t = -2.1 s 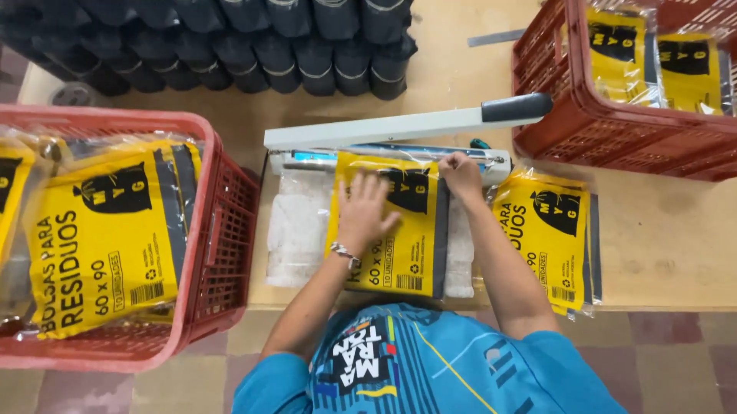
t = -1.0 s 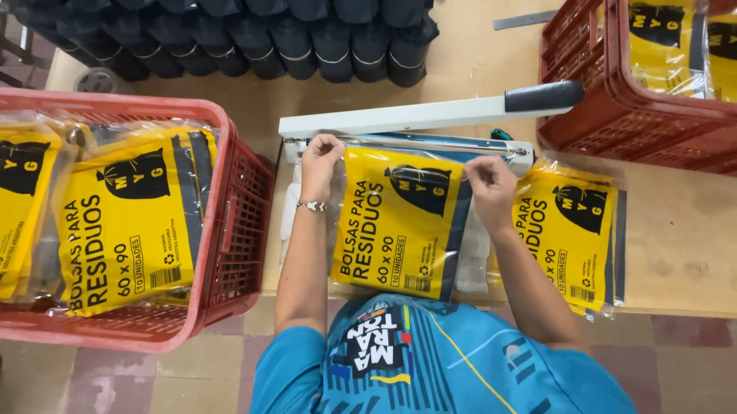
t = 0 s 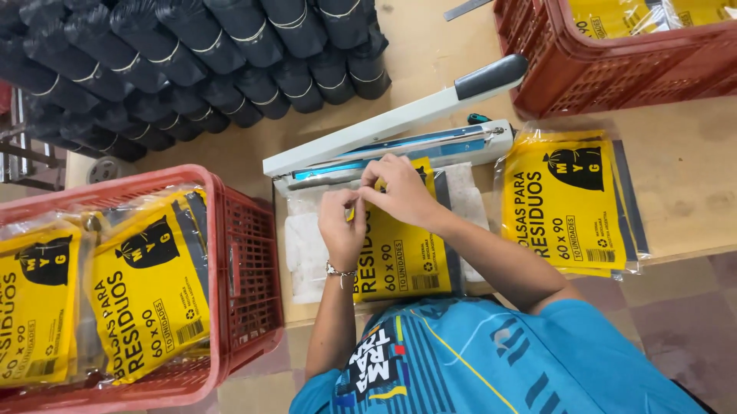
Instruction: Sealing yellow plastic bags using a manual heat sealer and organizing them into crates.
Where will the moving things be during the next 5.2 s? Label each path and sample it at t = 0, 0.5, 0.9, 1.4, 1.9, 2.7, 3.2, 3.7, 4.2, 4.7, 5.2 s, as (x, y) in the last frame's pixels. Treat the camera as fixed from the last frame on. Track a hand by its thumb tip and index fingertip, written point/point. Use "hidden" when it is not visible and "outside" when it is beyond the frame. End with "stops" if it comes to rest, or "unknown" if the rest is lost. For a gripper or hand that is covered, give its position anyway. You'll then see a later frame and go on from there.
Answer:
white heat sealer lever with black grip: (398, 117) (398, 117) (398, 117) (398, 117) (398, 117) (391, 140) (388, 141) (389, 134) (386, 116) stops
yellow pack of trash bags: (398, 236) (391, 230) (390, 227) (396, 215) (396, 218) (390, 218) (390, 218) (390, 218) (386, 214) (385, 214) (499, 198)
yellow pack of trash bags: (37, 301) (37, 301) (37, 301) (37, 301) (37, 301) (37, 301) (1, 306) (4, 310) (120, 296) (160, 266) (137, 257)
left hand: (358, 194)/(359, 197) (320, 175)/(318, 177) (323, 185)/(320, 183) (325, 178)/(324, 162) (321, 181)/(317, 180) (264, 233)/(248, 228) (72, 310)/(58, 314) (71, 285)/(70, 285) (184, 248)/(186, 260) (132, 249)/(124, 264) (108, 256)/(85, 253)
right hand: (357, 190)/(367, 192) (432, 164)/(443, 154) (437, 155)/(445, 153) (436, 141)/(428, 140) (371, 93)/(381, 89) (392, 118)/(405, 120) (388, 119)/(400, 123) (389, 114)/(402, 115) (400, 157)/(411, 146) (411, 192)/(422, 187) (545, 192)/(554, 183)

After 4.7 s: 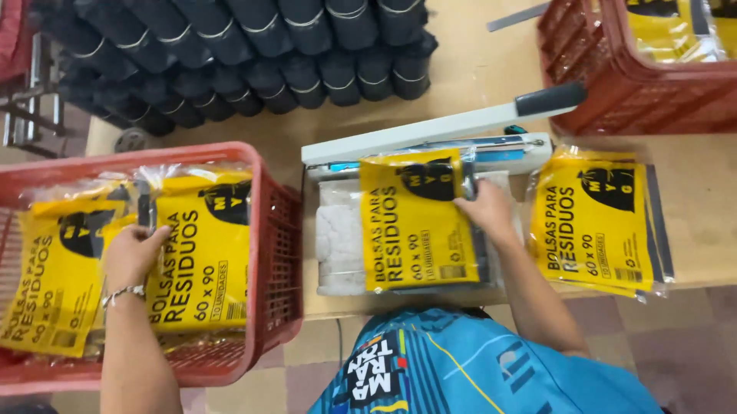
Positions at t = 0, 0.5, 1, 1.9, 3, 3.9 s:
white heat sealer lever with black grip: (443, 127) (443, 127) (443, 127) (443, 127) (425, 143) (432, 142)
yellow pack of trash bags: (421, 220) (537, 214) (599, 213) stops
yellow pack of trash bags: (201, 251) (171, 240) (371, 259) (422, 226) stops
yellow pack of trash bags: hidden hidden (189, 247) (189, 247) (189, 247) (204, 242)
left hand: (168, 230)/(157, 245) (147, 235)/(123, 230) (360, 292)/(323, 272) (361, 176)/(359, 176) (363, 167)/(358, 173) (172, 228)/(134, 230)
right hand: (456, 199)/(467, 196) (590, 212)/(599, 204) (481, 263)/(495, 182) (475, 154)/(473, 154) (437, 122)/(443, 126) (439, 124)/(439, 127)

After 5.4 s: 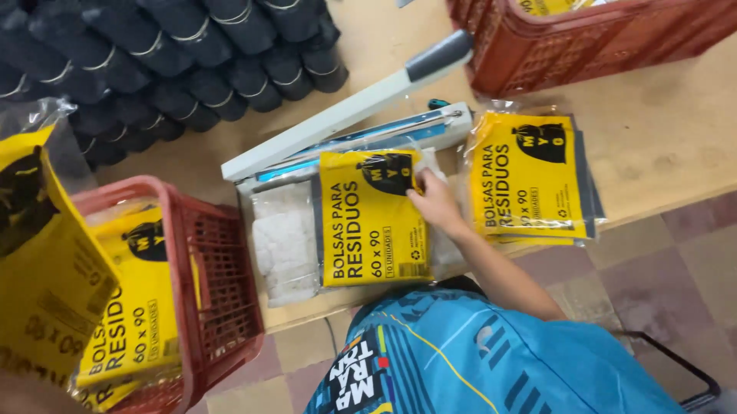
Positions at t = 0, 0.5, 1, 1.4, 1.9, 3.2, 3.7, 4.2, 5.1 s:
white heat sealer lever with black grip: (351, 109) (351, 109) (351, 109) (351, 109) (351, 109) (351, 109) (350, 130) (359, 138) (350, 140)
yellow pack of trash bags: (372, 216) (530, 173) stops
yellow pack of trash bags: hidden (355, 234) (378, 228) (375, 227) (369, 224) (369, 214) (367, 216) (355, 220) (355, 220)
right hand: (404, 195)/(413, 190) (501, 187)/(519, 145) (398, 161)/(402, 163) (397, 156)/(399, 156) (400, 135)/(399, 130) (395, 138)/(393, 136) (339, 109)/(358, 113) (354, 117)/(371, 124) (352, 112)/(366, 123)

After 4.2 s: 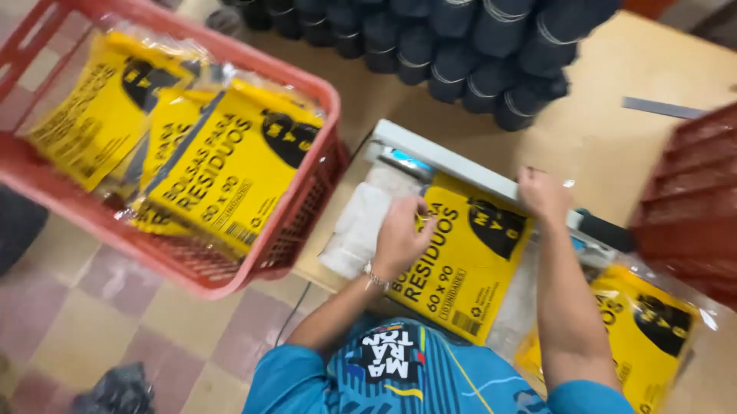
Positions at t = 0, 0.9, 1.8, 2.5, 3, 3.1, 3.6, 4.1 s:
white heat sealer lever with black grip: (501, 185) (497, 183) (544, 185) stops
yellow pack of trash bags: (458, 259) (458, 259) (467, 267) (582, 320) (640, 354) stops
yellow pack of trash bags: (236, 164) (240, 166) (232, 159) (403, 275) (449, 267) (446, 265) (444, 262) (444, 254)
left hand: (430, 216)/(424, 213) (229, 132)/(203, 116) (106, 269)/(127, 274) (354, 281)/(344, 276) (432, 232)/(421, 231) (427, 212)/(414, 216) (455, 198)/(445, 198) (486, 322)/(512, 295)
right hand: (519, 169)/(523, 183) (527, 166)/(523, 182) (504, 263)/(520, 268) (647, 346)/(660, 341) (531, 257)/(534, 247) (527, 248)/(528, 242) (524, 221)/(524, 222) (562, 208)/(563, 206)

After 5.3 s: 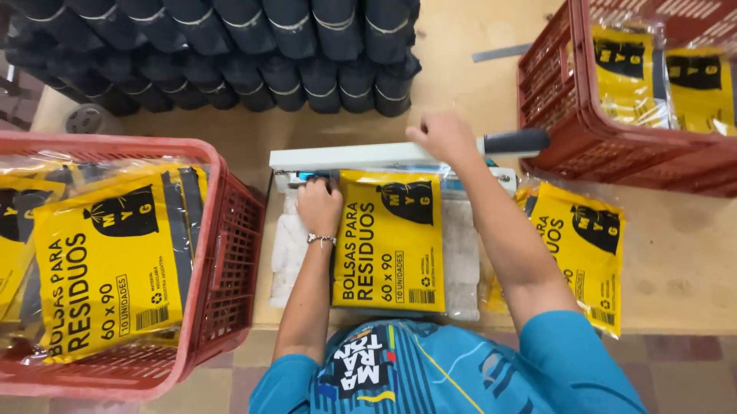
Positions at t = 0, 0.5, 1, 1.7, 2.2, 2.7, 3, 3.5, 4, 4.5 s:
white heat sealer lever with black grip: (409, 152) (399, 167) (406, 165) (405, 166) (419, 150) stops
yellow pack of trash bags: (388, 240) (393, 247) (393, 242) (393, 242) (396, 243) (391, 253) (499, 262) (572, 253) stops
yellow pack of trash bags: (109, 265) (109, 265) (109, 265) (118, 264) (110, 254) (210, 258) (275, 260) (395, 264) (391, 254) (391, 243)
left hand: (333, 185)/(329, 188) (336, 195)/(330, 193) (106, 231)/(85, 226) (63, 249)/(52, 273) (53, 239)/(31, 240) unknown
right hand: (407, 129)/(426, 137) (413, 149)/(423, 155) (417, 146)/(424, 151) (421, 147)/(427, 152) (421, 221)/(440, 213) (430, 232)/(437, 221) (544, 250)/(556, 236) (473, 288)/(475, 249) (443, 190)/(444, 195) (417, 153)/(428, 160)

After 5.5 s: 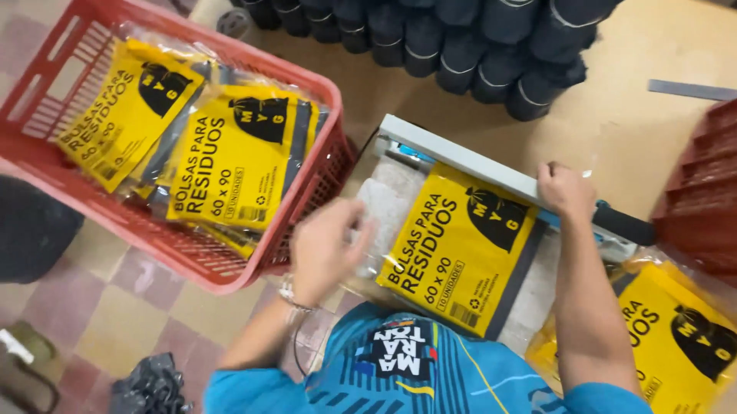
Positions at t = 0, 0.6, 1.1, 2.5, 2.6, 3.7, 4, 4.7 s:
white heat sealer lever with black grip: (516, 181) (517, 180) (531, 172) (542, 171) (542, 171) (542, 171) (542, 171) (506, 175)
yellow pack of trash bags: (463, 250) (463, 250) (463, 250) (651, 360) (652, 351) stops
yellow pack of trash bags: (236, 159) (251, 157) (243, 156) (382, 274) (422, 272) (471, 252) (468, 253) (462, 255)
left hand: (373, 217)/(365, 205) (220, 132)/(184, 130) (209, 134)/(197, 143) (362, 274)/(331, 231) (385, 270)/(358, 223) (431, 174)/(423, 179) (427, 175)/(421, 184) (431, 206)/(423, 192)
right hand: (540, 165)/(545, 173) (541, 163)/(546, 175) (555, 156)/(562, 162) (613, 362)/(681, 330) (573, 383)/(626, 311) (560, 207)/(563, 221) (569, 134)/(577, 153) (544, 171)/(545, 178)

